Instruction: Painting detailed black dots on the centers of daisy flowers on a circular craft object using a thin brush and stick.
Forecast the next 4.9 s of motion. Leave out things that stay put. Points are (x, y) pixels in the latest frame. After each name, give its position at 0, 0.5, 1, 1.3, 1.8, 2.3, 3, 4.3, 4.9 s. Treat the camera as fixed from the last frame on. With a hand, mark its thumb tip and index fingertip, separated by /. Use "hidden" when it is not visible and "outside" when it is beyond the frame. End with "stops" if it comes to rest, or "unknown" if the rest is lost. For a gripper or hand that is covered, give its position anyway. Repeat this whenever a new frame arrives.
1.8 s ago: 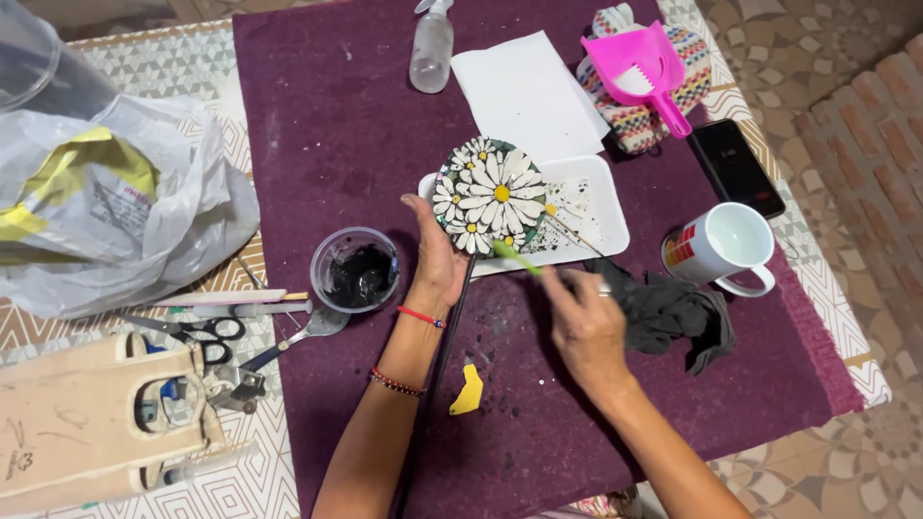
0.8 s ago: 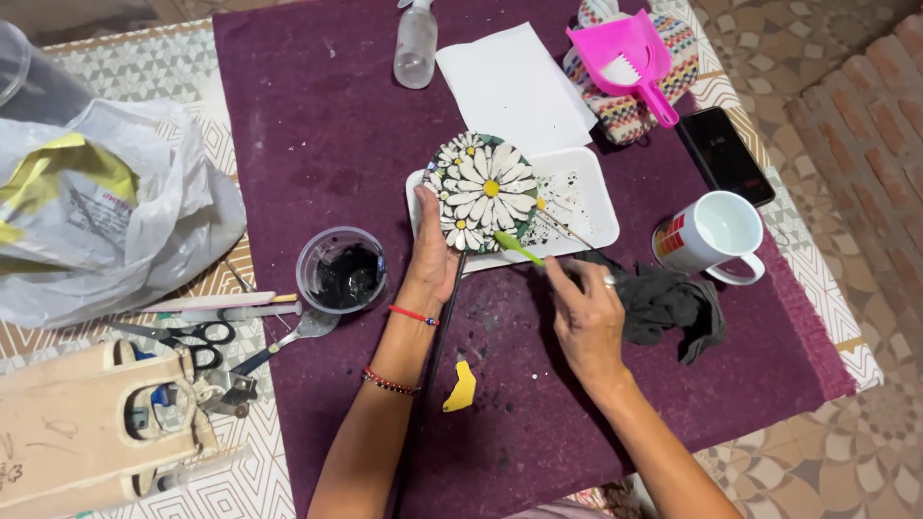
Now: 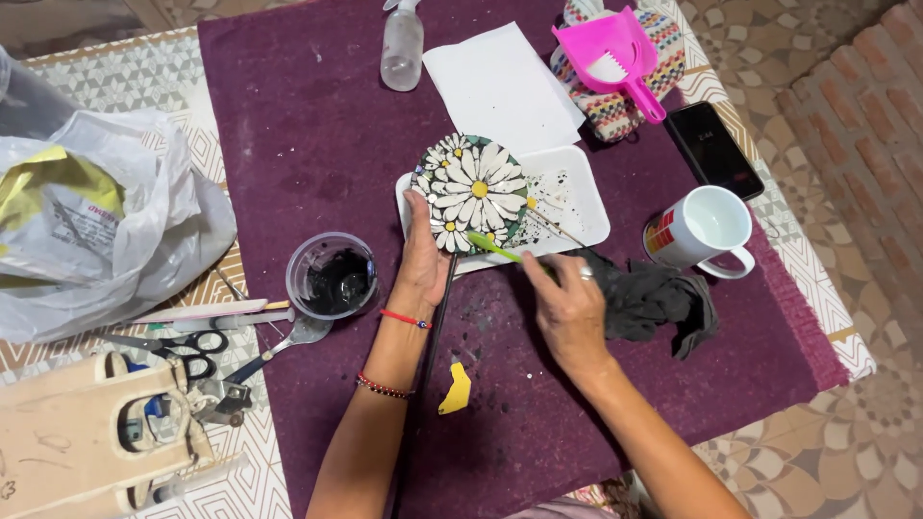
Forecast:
green toothbrush: (515, 258) (533, 259) (566, 243) (574, 239) (568, 211) (541, 207) (533, 196) (539, 216) (543, 226)
left hand: (408, 183)/(444, 171) (417, 179)/(446, 171) (425, 179)/(453, 175) (426, 183)/(453, 176) (464, 192)/(450, 173) (457, 186)/(458, 176) (455, 184)/(466, 179) (503, 241)/(481, 189) (498, 243)/(477, 195)
right hand: (544, 279)/(527, 261) (557, 282)/(543, 261) (584, 264)/(574, 243) (596, 264)/(585, 244) (589, 237)/(578, 216) (566, 239)/(551, 216) (562, 219)/(544, 197) (567, 249)/(551, 225) (569, 258)/(554, 232)

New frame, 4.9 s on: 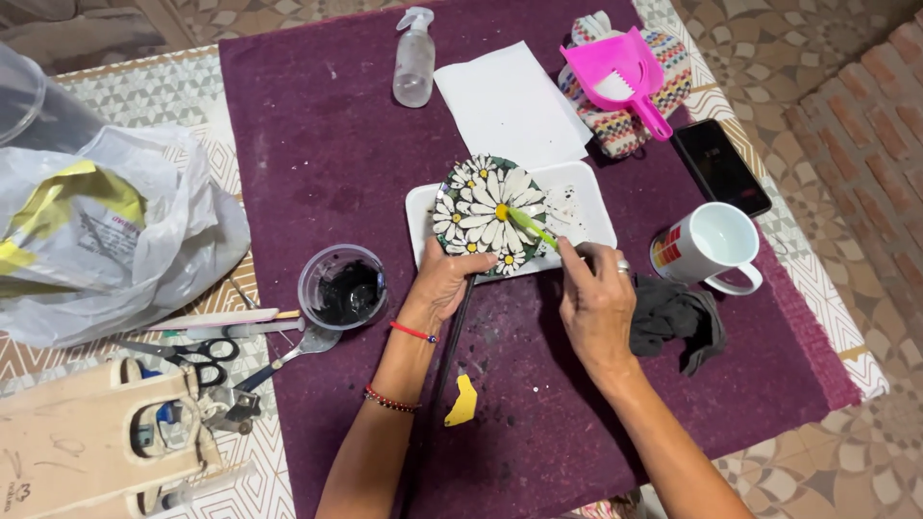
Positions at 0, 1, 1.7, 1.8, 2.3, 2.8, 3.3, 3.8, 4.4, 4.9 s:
green toothbrush: (549, 239) (545, 255) (552, 240) (545, 252) (526, 199) (537, 206) (538, 202) (527, 221) (527, 204) (517, 215)
left hand: (506, 256)/(485, 209) (505, 255)/(488, 212) (505, 255)/(488, 209) (506, 255)/(487, 211) (517, 268)/(504, 224) (517, 267)/(501, 217) (516, 269)/(500, 219) (510, 267)/(496, 216) (517, 269)/(504, 222) (512, 272)/(500, 226)
right hand: (576, 271)/(561, 245) (568, 275)/(553, 262) (574, 261)/(560, 249) (568, 271)/(554, 260) (550, 229)/(535, 208) (559, 248)/(545, 214) (561, 242)/(546, 212) (557, 249)/(538, 227) (556, 233)/(537, 212) (551, 245)/(530, 226)

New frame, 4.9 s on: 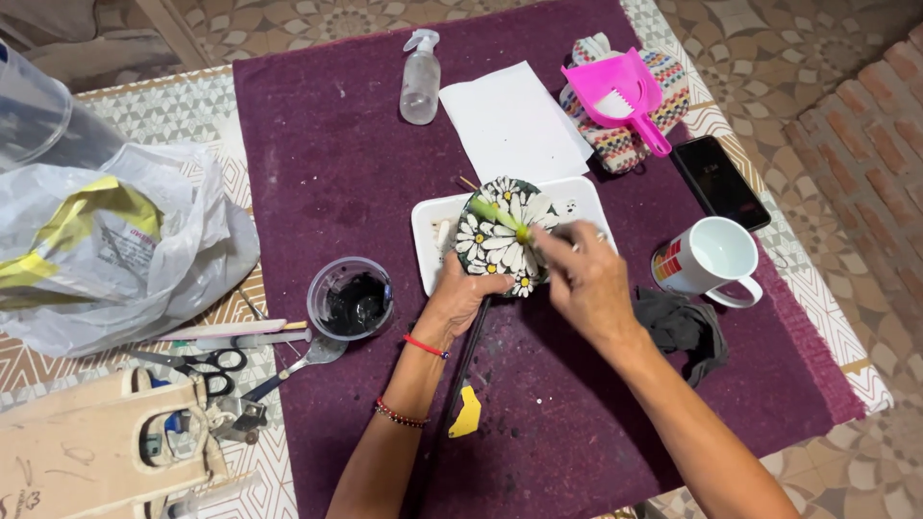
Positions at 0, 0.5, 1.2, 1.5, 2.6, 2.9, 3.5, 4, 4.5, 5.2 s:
green toothbrush: (521, 229) (511, 253) (525, 240) (543, 244) (549, 233) (543, 245) (533, 233) (551, 214) (535, 170) (514, 175)
left hand: (515, 284)/(503, 240) (511, 283)/(500, 238) (517, 281)/(504, 237) (514, 281)/(501, 231) (520, 280)/(508, 243) (513, 277)/(503, 247) (524, 281)/(511, 246) (512, 281)/(500, 252) (509, 285)/(506, 260) (511, 286)/(506, 257)
right hand: (553, 259)/(533, 240) (544, 276)/(525, 260) (556, 269)/(538, 253) (573, 267)/(557, 254) (580, 262)/(566, 246) (572, 272)/(558, 255) (568, 253)/(545, 238) (591, 216)/(570, 208) (569, 152)/(540, 147) (528, 165)/(511, 165)

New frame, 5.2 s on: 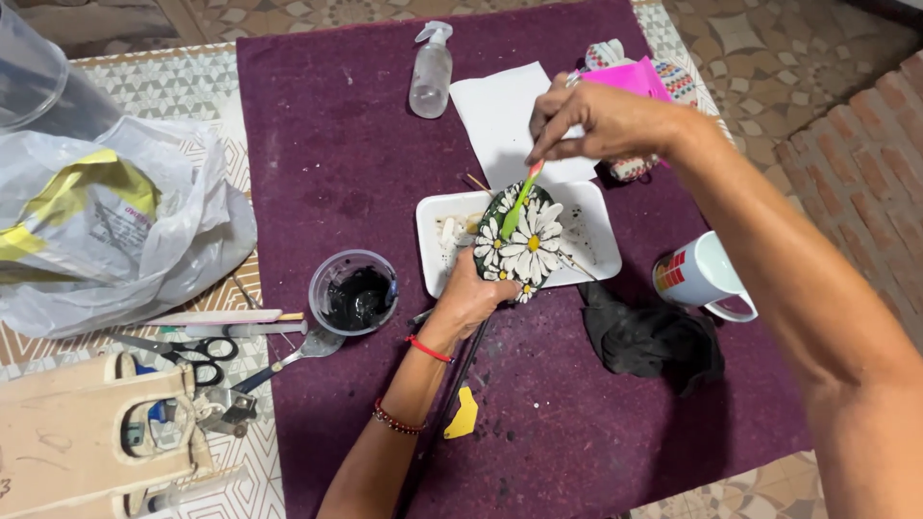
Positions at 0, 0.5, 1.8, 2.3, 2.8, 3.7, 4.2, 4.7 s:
round daisy mosaic on a black rod: (519, 241) (521, 244) (517, 237) (512, 234) (508, 233) (480, 223) (474, 228) (473, 230)
green toothbrush: (531, 177) (537, 171) (578, 241) (579, 270) (576, 279) (593, 247) (575, 261) (577, 262)
left hand: (518, 289)/(514, 259) (520, 292)/(517, 261) (525, 285)/(510, 221) (522, 283)/(506, 219) (517, 279)/(501, 219) (484, 272)/(474, 217) (487, 277)/(465, 217) (486, 275)/(463, 219)
right hand: (546, 168)/(528, 167) (548, 161)/(534, 159) (605, 261)/(598, 246) (606, 285)/(600, 271) (606, 290)/(597, 275) (621, 270)/(614, 258) (597, 284)/(589, 272) (602, 292)/(594, 277)

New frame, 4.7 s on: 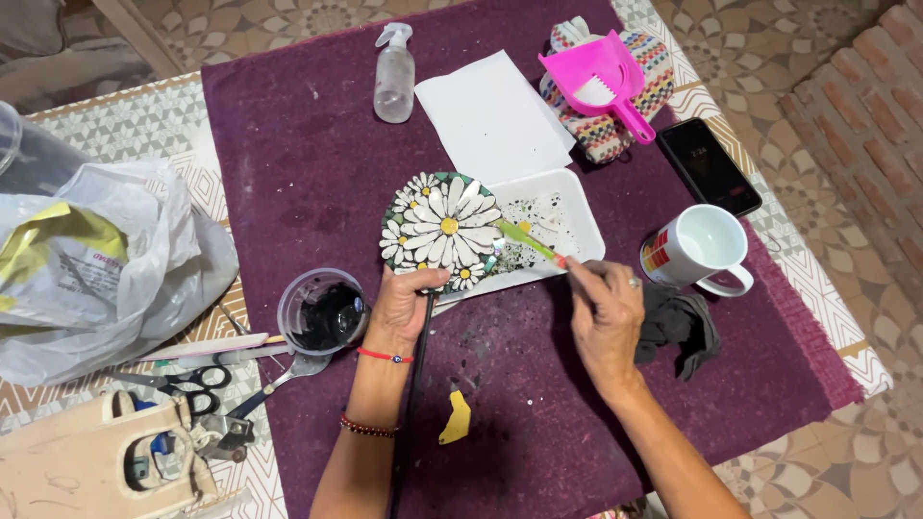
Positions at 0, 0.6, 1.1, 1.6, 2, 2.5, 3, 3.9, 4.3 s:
green toothbrush: (549, 254) (566, 241) (540, 249) (552, 235) (549, 238) (557, 236) (549, 253) (528, 269) (535, 268)
left hand: (458, 276)/(431, 222) (454, 279)/(431, 227) (464, 277)/(443, 226) (466, 281)/(448, 227) (470, 280)/(451, 228) (470, 283)/(450, 228) (459, 283)/(441, 218) stops
right hand: (578, 281)/(567, 267) (593, 265)/(581, 248) (562, 279)/(551, 263) (570, 259)/(560, 244) (572, 266)/(559, 247) (576, 260)/(566, 245) (563, 274)/(553, 256) (539, 300)/(534, 275) (542, 296)/(542, 268)

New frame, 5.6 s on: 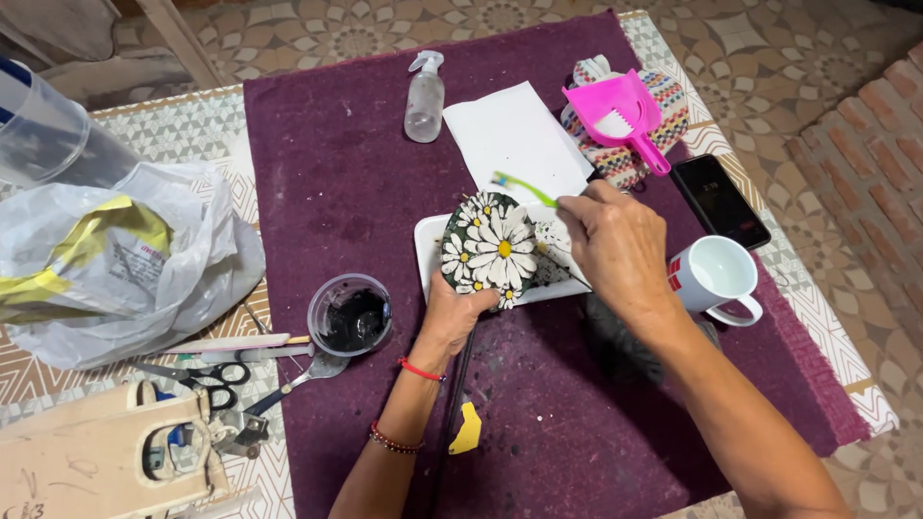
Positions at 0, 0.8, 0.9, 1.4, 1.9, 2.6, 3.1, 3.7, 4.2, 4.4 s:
green toothbrush: (551, 202) (540, 203) (536, 202) (512, 202) (501, 229) (501, 251) (507, 240) (503, 260) (498, 254) (520, 216)
left hand: (504, 287)/(491, 250) (508, 289)/(495, 254) (507, 290)/(495, 256) (506, 296)/(503, 268) (504, 296)/(500, 271) (506, 298)/(501, 268) (511, 299)/(503, 257) (511, 297)/(500, 247) (509, 300)/(497, 251) (516, 300)/(506, 251)
right hand: (562, 215)/(554, 210) (555, 213)/(545, 208) (554, 213)/(544, 208) (550, 198)/(524, 204) (542, 229)/(524, 237) (541, 252)/(520, 252) (548, 243)/(529, 243) (545, 254)/(528, 260) (525, 243)/(512, 246) (539, 211)/(529, 206)

